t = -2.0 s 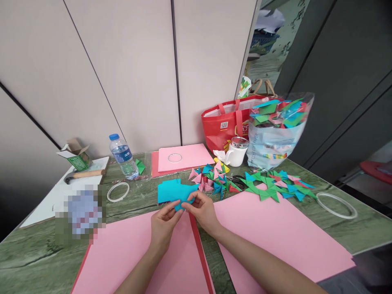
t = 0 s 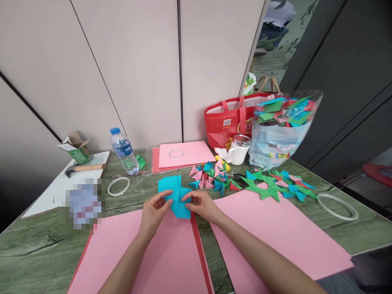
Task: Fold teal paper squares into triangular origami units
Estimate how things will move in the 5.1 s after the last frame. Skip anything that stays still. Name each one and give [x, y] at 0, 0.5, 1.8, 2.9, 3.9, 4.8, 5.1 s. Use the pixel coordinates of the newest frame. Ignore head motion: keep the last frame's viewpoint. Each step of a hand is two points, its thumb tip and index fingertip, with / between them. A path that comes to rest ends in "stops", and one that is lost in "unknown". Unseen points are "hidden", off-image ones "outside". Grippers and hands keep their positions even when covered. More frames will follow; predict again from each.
teal paper folded into a triangular unit: [180, 203] [178, 202] [182, 196] [183, 195] [182, 200] [178, 202] [178, 201]
left hand: [174, 201]/[173, 191] [171, 200]/[173, 192] [180, 206]/[177, 191] [181, 206]/[181, 195] [176, 204]/[176, 194] [174, 200]/[174, 192] [175, 202]/[173, 190]
right hand: [185, 206]/[181, 202] [188, 211]/[178, 207] [183, 203]/[187, 201] [182, 203]/[184, 201] [197, 186]/[198, 182] [191, 209]/[179, 204] [182, 215]/[183, 206]

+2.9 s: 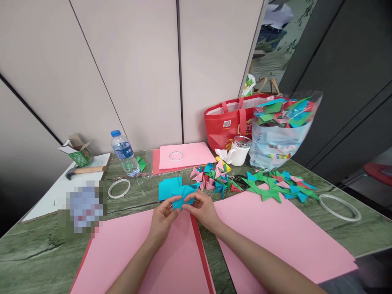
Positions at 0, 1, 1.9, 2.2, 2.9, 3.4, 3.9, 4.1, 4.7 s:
teal paper folded into a triangular unit: [184, 198] [183, 202] [179, 204] [179, 203] [181, 201] stops
left hand: [182, 209]/[182, 197] [177, 206]/[177, 196] [175, 203]/[175, 194] [176, 204]/[174, 193] [180, 208]/[178, 194] [182, 209]/[178, 193] [181, 207]/[178, 193] [176, 202]/[179, 193] [182, 209]/[177, 193]
right hand: [184, 206]/[185, 203] [198, 188]/[199, 184] [192, 211]/[180, 206] [184, 218]/[184, 209] [183, 214]/[186, 209] [183, 206]/[189, 203] [183, 205]/[186, 202] stops

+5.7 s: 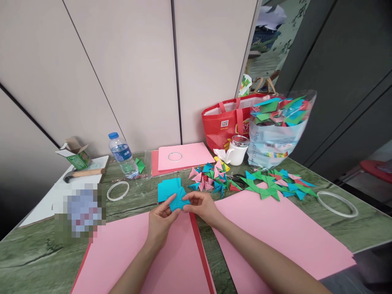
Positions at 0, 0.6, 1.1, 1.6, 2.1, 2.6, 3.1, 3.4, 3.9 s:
left hand: [182, 209]/[174, 193] [181, 208]/[173, 192] [181, 209]/[172, 191] [183, 210]/[176, 193] [182, 209]/[173, 190] [177, 204]/[176, 203] [179, 208]/[181, 202] [179, 209]/[180, 205] [180, 207]/[179, 207]

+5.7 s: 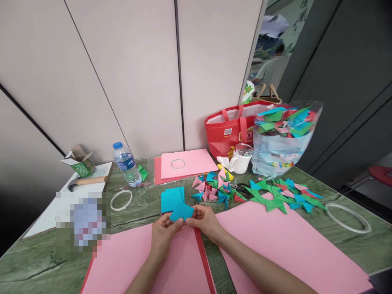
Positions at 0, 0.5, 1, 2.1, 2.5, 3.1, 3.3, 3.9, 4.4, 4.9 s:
teal paper folded into a triangular unit: [182, 213] [183, 213] [182, 215] [181, 221] [184, 224] [182, 221] [183, 218] [185, 218] [187, 222] [185, 218]
left hand: [183, 220]/[181, 214] [185, 221]/[183, 216] [185, 219]/[185, 223] [181, 216]/[177, 211] [185, 219]/[185, 230] [181, 215]/[180, 227] [183, 217]/[182, 210] [184, 217]/[179, 201] [185, 220]/[188, 214] [188, 223]/[186, 211]
right hand: [186, 222]/[188, 216] [186, 223]/[189, 221] [185, 223]/[188, 206] [184, 220]/[185, 220] [185, 219]/[187, 221] [185, 221]/[190, 216] [186, 218]/[190, 216] [190, 219]/[190, 217] [187, 226]/[186, 220] [188, 221]/[187, 214]

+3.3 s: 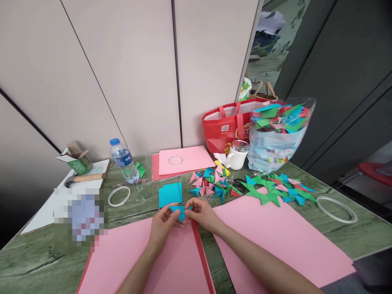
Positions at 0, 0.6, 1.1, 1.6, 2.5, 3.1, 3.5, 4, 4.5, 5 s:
left hand: [180, 211]/[179, 205] [181, 211]/[176, 196] [182, 214]/[184, 209] [185, 217]/[183, 206] [186, 217]/[178, 199] [180, 212]/[178, 202] [181, 213]/[180, 211] [180, 214]/[180, 211] [181, 213]/[182, 210] [182, 213]/[184, 210]
right hand: [183, 213]/[187, 210] [186, 213]/[187, 211] [184, 220]/[183, 215] [185, 215]/[184, 209] [188, 205]/[187, 206] [187, 214]/[186, 205] [185, 217]/[186, 211] [187, 213]/[185, 201] [184, 216]/[184, 210] [187, 215]/[186, 209]

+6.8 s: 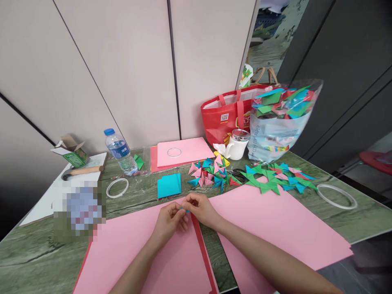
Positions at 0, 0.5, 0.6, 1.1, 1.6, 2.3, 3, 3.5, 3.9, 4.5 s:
teal paper folded into a triangular unit: [186, 210] [177, 201] [178, 202] [182, 198] [179, 205] hidden hidden hidden hidden hidden
teal paper square: [169, 185] [169, 185] [169, 185] [169, 185] [169, 185] [171, 192] [179, 194] [179, 195] [179, 194] [176, 197]
left hand: [188, 208]/[185, 215] [180, 203]/[177, 210] [179, 203]/[176, 211] [175, 201]/[175, 203] [166, 201]/[167, 191] [159, 201]/[163, 190] [171, 202]/[176, 201] [173, 203]/[175, 198] [175, 204]/[174, 196] [176, 203]/[166, 187]
right hand: [182, 204]/[183, 208] [182, 206]/[183, 206] [182, 204]/[186, 208] [185, 203]/[188, 209] [183, 216]/[175, 198] [201, 180]/[199, 173] [186, 203]/[181, 190] [185, 203]/[181, 193] [186, 203]/[183, 194] [184, 200]/[185, 192]

